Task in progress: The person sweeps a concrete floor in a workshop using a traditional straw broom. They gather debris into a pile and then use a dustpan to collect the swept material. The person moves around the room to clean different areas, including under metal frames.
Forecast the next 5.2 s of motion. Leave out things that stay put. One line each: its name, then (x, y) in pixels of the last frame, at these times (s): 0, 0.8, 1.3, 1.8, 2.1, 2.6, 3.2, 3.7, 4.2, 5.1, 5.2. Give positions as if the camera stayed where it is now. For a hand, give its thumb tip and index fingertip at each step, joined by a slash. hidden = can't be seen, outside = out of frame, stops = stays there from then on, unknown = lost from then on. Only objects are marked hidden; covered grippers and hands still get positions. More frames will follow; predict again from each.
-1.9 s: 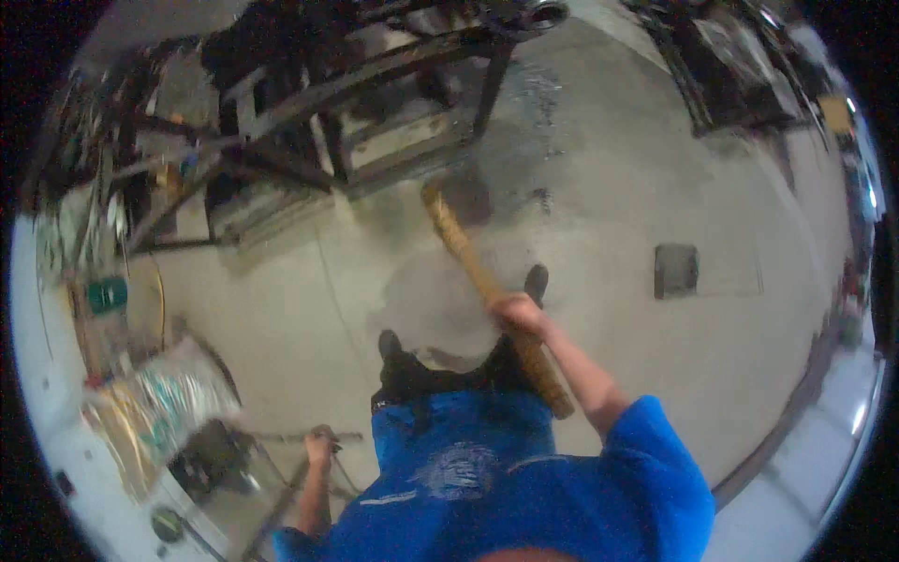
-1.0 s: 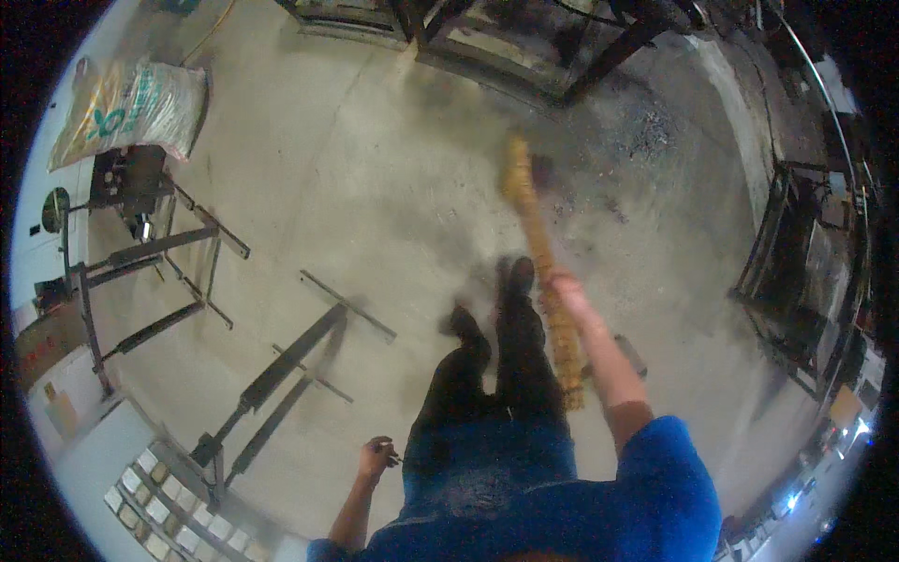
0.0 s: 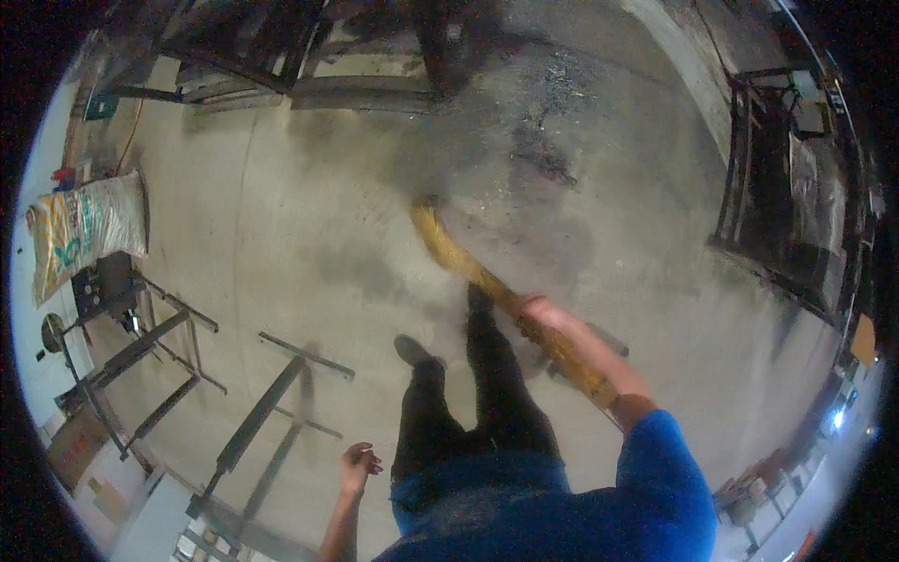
straw broom: (501, 295) (543, 314) (548, 323) (474, 388) (573, 329) (470, 439) (578, 316) (598, 351) (701, 512) (680, 489) (695, 484)
long-handled metal dustpan: (604, 346) (604, 346) (604, 346) (604, 346) (604, 346) (604, 346) (604, 346) (604, 346) (604, 346) (620, 405) (618, 400)
left hand: (370, 453)/(371, 447) (377, 444)/(377, 438) (391, 457)/(394, 450) (404, 505)/(404, 500) (445, 505)/(446, 499) (453, 518)/(454, 513) (453, 511)/(454, 504) (453, 509)/(453, 504) (512, 516)/(517, 506) (624, 465)/(624, 451) (631, 452)/(630, 437)
right hand: (523, 310)/(520, 310) (565, 339)/(560, 336) (562, 354)/(558, 348) (484, 395)/(487, 394) (581, 340)/(579, 340) (484, 445)/(482, 444) (584, 333)/(581, 332) (604, 366)/(600, 364) (685, 534)/(696, 522) (671, 508)/(673, 497) (683, 506)/(685, 493)

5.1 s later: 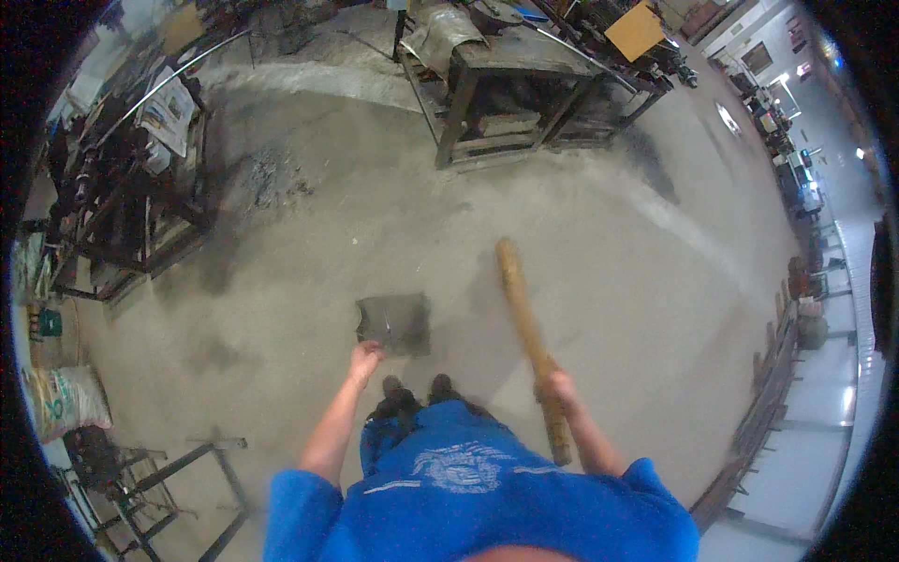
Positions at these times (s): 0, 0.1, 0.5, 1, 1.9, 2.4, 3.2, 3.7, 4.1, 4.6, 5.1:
straw broom: (532, 341) (539, 317) (511, 255) (493, 189) (470, 214) (389, 189) (326, 203) (375, 163) (308, 134) (329, 122) (303, 104)
long-handled metal dustpan: (393, 323) (393, 322) (383, 323) (364, 317) (296, 305) (293, 315) (302, 332) (283, 314) (298, 303) (308, 302) (294, 299)
left hand: (382, 353)/(378, 343) (385, 338)/(378, 328) (384, 318)/(384, 320) (325, 351)/(331, 363) (252, 323)/(253, 329) (246, 332)/(244, 338) (250, 351)/(251, 358) (246, 332)/(248, 338) (250, 330)/(251, 336) (257, 296)/(259, 300) (268, 295)/(275, 298)
right hand: (547, 372)/(544, 360) (553, 354)/(550, 341) (523, 277)/(521, 266) (490, 204)/(490, 207) (473, 217)/(470, 221) (408, 204)/(404, 213) (327, 207)/(325, 212) (375, 172)/(374, 179) (320, 133)/(319, 139) (338, 118)/(338, 126) (317, 101)/(318, 105)

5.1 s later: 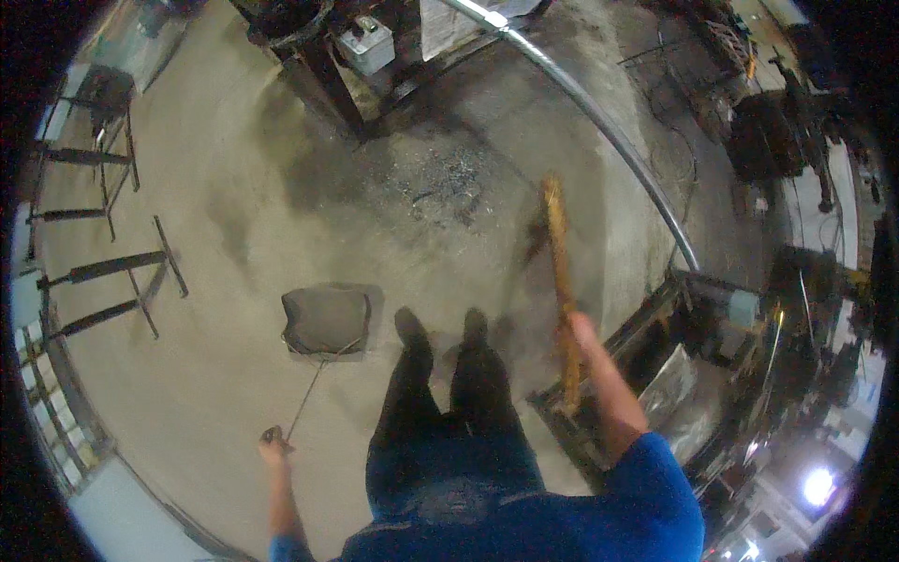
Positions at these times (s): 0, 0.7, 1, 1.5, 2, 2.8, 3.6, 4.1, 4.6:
straw broom: (563, 284) (538, 186) (550, 181) (510, 192) (484, 196) (485, 189) (521, 217) (467, 286) (466, 294)
long-handled metal dustpan: (326, 322) (357, 298) (353, 294) (342, 302) (342, 302) (334, 306) (374, 232) (367, 235) (361, 246)
left hand: (276, 428)/(279, 433) (305, 392)/(305, 394) (313, 387)/(312, 392) (315, 390)/(315, 394) (334, 380)/(329, 384) (336, 357)/(332, 360) (395, 258)/(385, 267) (409, 239)/(400, 248) (368, 259)/(360, 269)
right hand: (567, 315)/(560, 320) (547, 208)/(547, 196) (592, 212)/(582, 190) (547, 207)/(534, 193) (521, 215)/(506, 199) (550, 206)/(529, 191) (541, 253)/(543, 253) (491, 319)/(485, 303) (529, 342)/(511, 322)

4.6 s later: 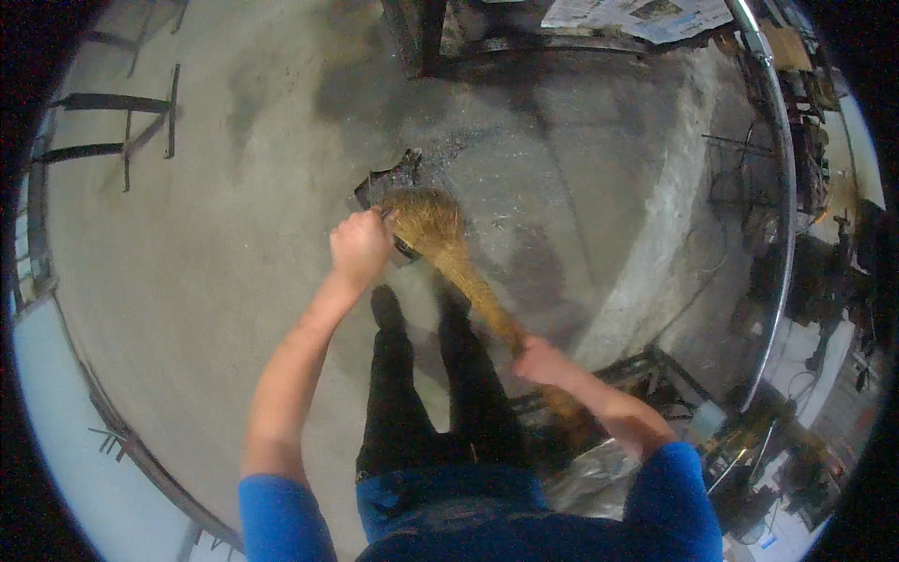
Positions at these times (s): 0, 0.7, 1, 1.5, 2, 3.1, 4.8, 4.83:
straw broom: (473, 288) (496, 327) (491, 338) (502, 354) (523, 325) (542, 343) (581, 362) (577, 360)
left hand: (394, 215)/(379, 222) (391, 212)/(379, 215) (396, 217)/(387, 212) (369, 230)/(361, 219) (390, 275)/(396, 282) (409, 211)/(400, 218) (300, 308)/(301, 307) (294, 320)/(295, 319)
right hand: (518, 365)/(508, 336) (549, 413)/(545, 369) (560, 428)/(554, 382) (579, 459)/(578, 412) (599, 433)/(590, 428) (623, 479)/(617, 466) (586, 444)/(594, 418) (585, 438)/(593, 412)

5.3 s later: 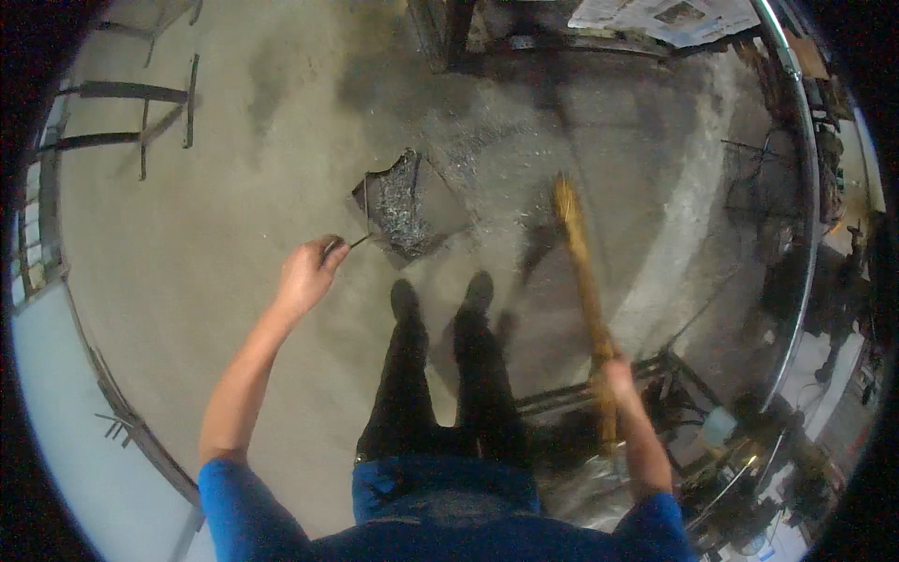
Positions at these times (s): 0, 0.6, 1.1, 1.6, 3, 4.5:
straw broom: (591, 306) (544, 194) (493, 265) (579, 294) (470, 309) (567, 282)
long-handled metal dustpan: (407, 208) (409, 168) (396, 177) (387, 185) (334, 231) (339, 240)
left hand: (341, 249)/(336, 246) (409, 196)/(400, 199) (386, 200)/(377, 201) (360, 227)/(353, 224) (332, 272)/(330, 267) (270, 330)/(267, 326)
right hand: (597, 361)/(602, 335) (548, 226)/(549, 218) (541, 317)/(530, 283) (588, 330)/(581, 320) (523, 382)/(514, 348) (623, 372)/(614, 327)

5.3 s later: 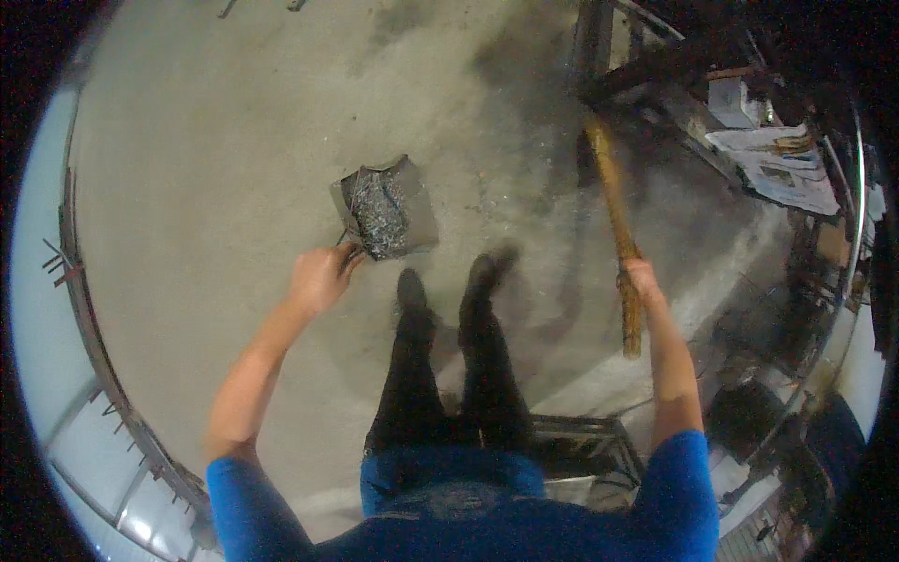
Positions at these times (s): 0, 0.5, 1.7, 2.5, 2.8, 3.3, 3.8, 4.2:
straw broom: (622, 236) (482, 299) (604, 264) (571, 216) (483, 235) (488, 116) (461, 222) (520, 238)
long-handled metal dustpan: (384, 208) (388, 211) (370, 224) (349, 229) (353, 221) (332, 231) (332, 226) (317, 285)
left hand: (356, 259)/(350, 255) (368, 239)/(358, 238) (327, 282)/(325, 278) (340, 274)/(335, 276) (349, 255)/(346, 256) (336, 285)/(334, 284) (338, 274)/(335, 282) (324, 334)/(322, 344)
right hand: (618, 259)/(616, 258) (510, 348)/(505, 329) (629, 314)/(625, 295) (608, 268)/(602, 254) (507, 268)/(505, 259) (546, 140)/(537, 122) (534, 240)/(513, 224) (588, 281)/(578, 271)

